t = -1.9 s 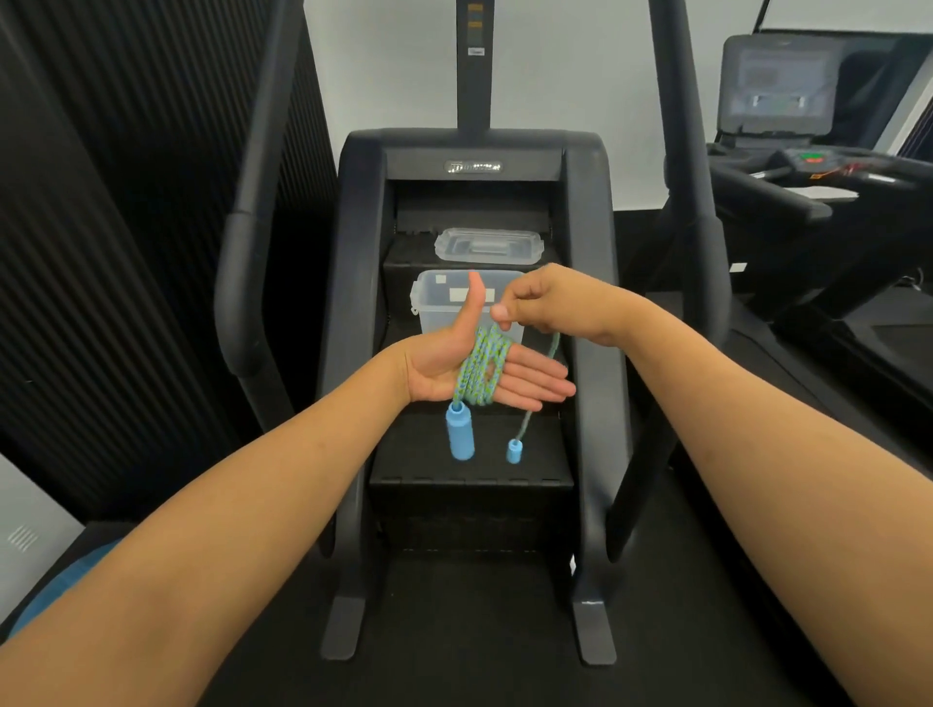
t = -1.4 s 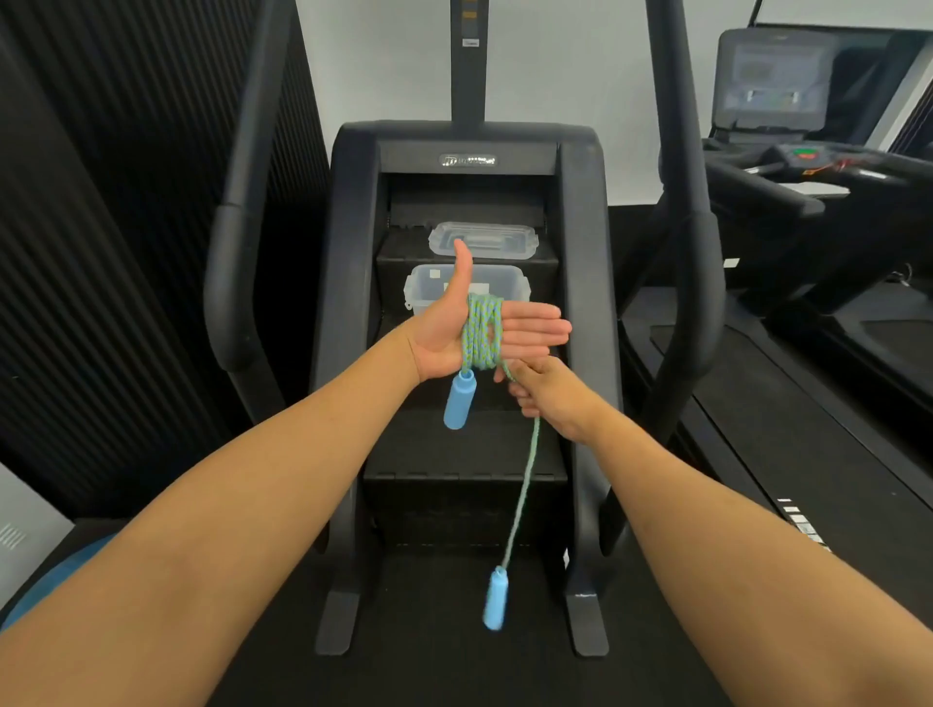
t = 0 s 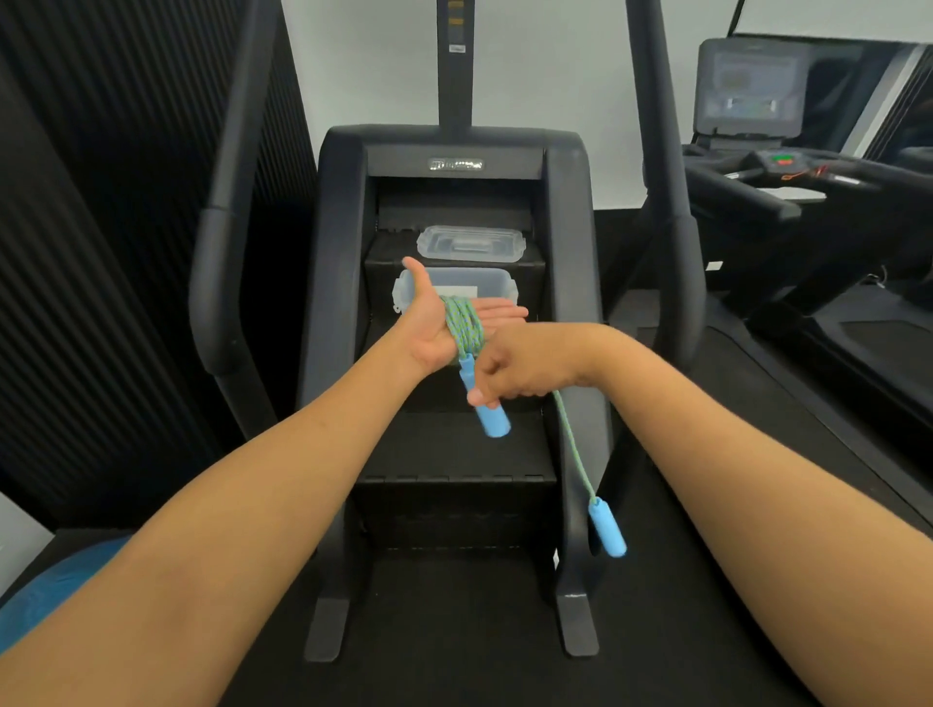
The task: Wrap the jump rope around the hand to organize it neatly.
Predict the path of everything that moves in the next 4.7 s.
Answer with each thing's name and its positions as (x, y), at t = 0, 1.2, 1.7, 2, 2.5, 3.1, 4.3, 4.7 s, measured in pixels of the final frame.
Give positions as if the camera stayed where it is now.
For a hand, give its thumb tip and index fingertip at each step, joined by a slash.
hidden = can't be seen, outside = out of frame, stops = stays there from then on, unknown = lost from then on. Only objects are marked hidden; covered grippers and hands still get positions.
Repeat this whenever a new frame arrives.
green jump rope with blue handles: (465, 329) (471, 303) (419, 357) (446, 392) (484, 385) (474, 374) (455, 405) (460, 401)
left hand: (426, 248)/(517, 314) (447, 202)/(547, 278) (438, 286)/(470, 355) (476, 309)/(502, 417) (498, 286)/(569, 411) (487, 286)/(547, 373) (500, 354)/(475, 388) (496, 349)/(494, 365)
right hand: (468, 396)/(496, 404) (484, 341)/(474, 360) (443, 386)/(456, 406) (471, 362)/(498, 372) (502, 348)/(512, 347) (488, 318)/(465, 357) (435, 367)/(444, 381) (446, 356)/(462, 368)

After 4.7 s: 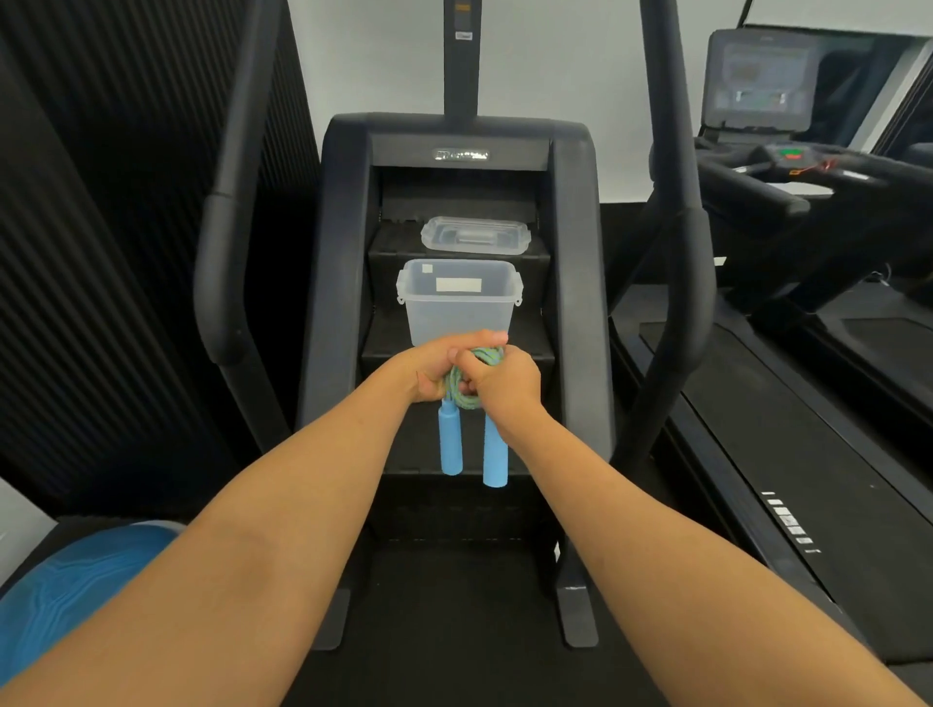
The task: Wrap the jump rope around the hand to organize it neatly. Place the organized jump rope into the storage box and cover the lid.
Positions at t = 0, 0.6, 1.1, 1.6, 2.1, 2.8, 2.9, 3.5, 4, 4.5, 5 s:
green jump rope with blue handles: (468, 394) (496, 341) (485, 317) (487, 305) (496, 282) (523, 312) (520, 314) (506, 301) (477, 271) (462, 261) (455, 303)
left hand: (505, 342)/(502, 358) (510, 301)/(510, 318) (478, 271)/(485, 286) (472, 265)/(485, 271) (482, 246)/(497, 251) (530, 282)/(536, 301) (529, 287)/(530, 306) (497, 278)/(496, 280) (464, 258)/(469, 257) (451, 254)/(455, 255) (444, 298)/(445, 302)
right hand: (454, 349)/(471, 361) (499, 296)/(470, 315) (476, 374)/(467, 346) (520, 354)/(500, 321) (541, 336)/(523, 308) (527, 316)/(509, 320) (522, 320)/(508, 315) (525, 320)/(520, 315) (511, 295)/(498, 290) (494, 272)/(488, 270) (489, 306)/(480, 303)

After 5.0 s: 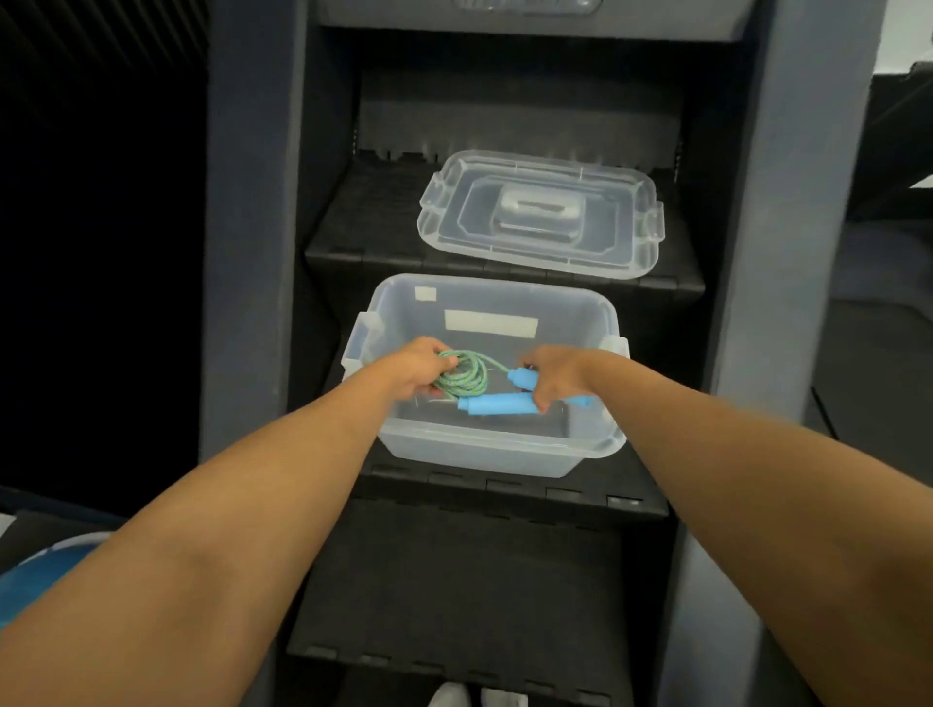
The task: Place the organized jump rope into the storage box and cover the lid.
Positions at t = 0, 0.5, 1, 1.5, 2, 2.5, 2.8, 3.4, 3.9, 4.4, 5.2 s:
clear plastic box lid: (541, 213) (541, 213) (541, 213) (541, 213) (540, 213) (537, 216) (526, 217) (499, 238) (496, 353) (488, 348) (484, 355)
left hand: (454, 362)/(458, 365) (447, 374)/(448, 368) (444, 366)/(438, 356) (452, 288)/(445, 311) (410, 188)/(408, 201) (430, 193)/(429, 203) (410, 203)/(416, 204) (337, 256)/(352, 247) (375, 329)/(363, 334) (368, 324)/(361, 328) (360, 315)/(359, 343)
right hand: (545, 409)/(528, 383) (529, 414)/(507, 377) (514, 387)/(504, 361) (525, 287)/(507, 287) (635, 207)/(642, 202) (637, 236)/(657, 213) (652, 224)/(655, 220) (662, 276)/(674, 252) (620, 362)/(641, 333) (607, 356)/(626, 318) (598, 359)/(581, 290)

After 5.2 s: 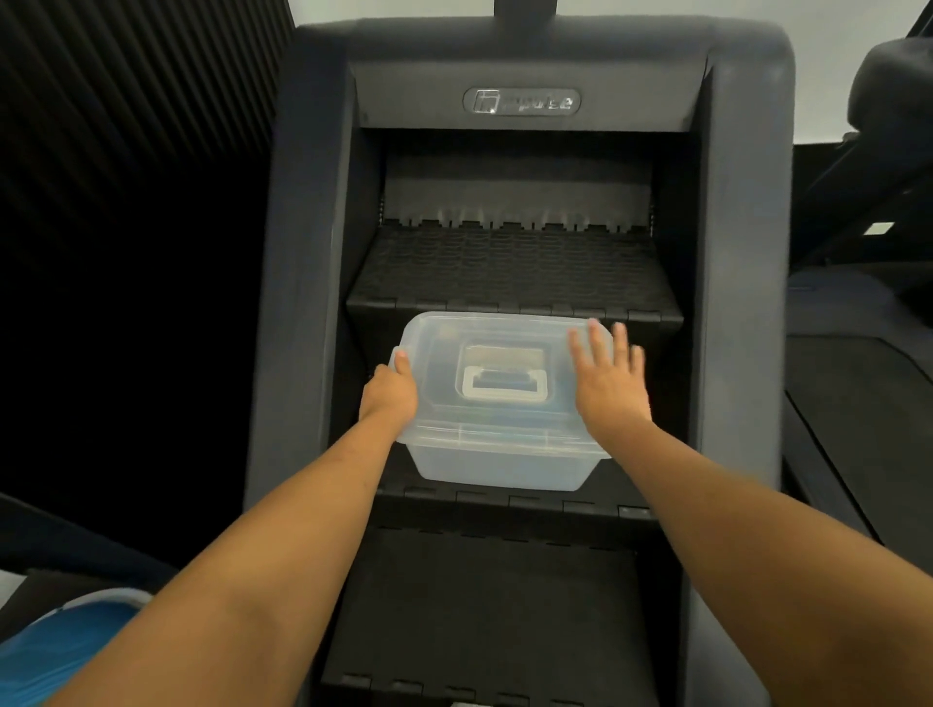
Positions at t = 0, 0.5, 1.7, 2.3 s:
left hand: (399, 349)/(394, 375) (400, 348)/(393, 386) (505, 376)/(501, 339) (506, 378)/(501, 348)
right hand: (601, 378)/(582, 322) (546, 368)/(570, 335) (577, 365)/(587, 342) (572, 351)/(612, 384)

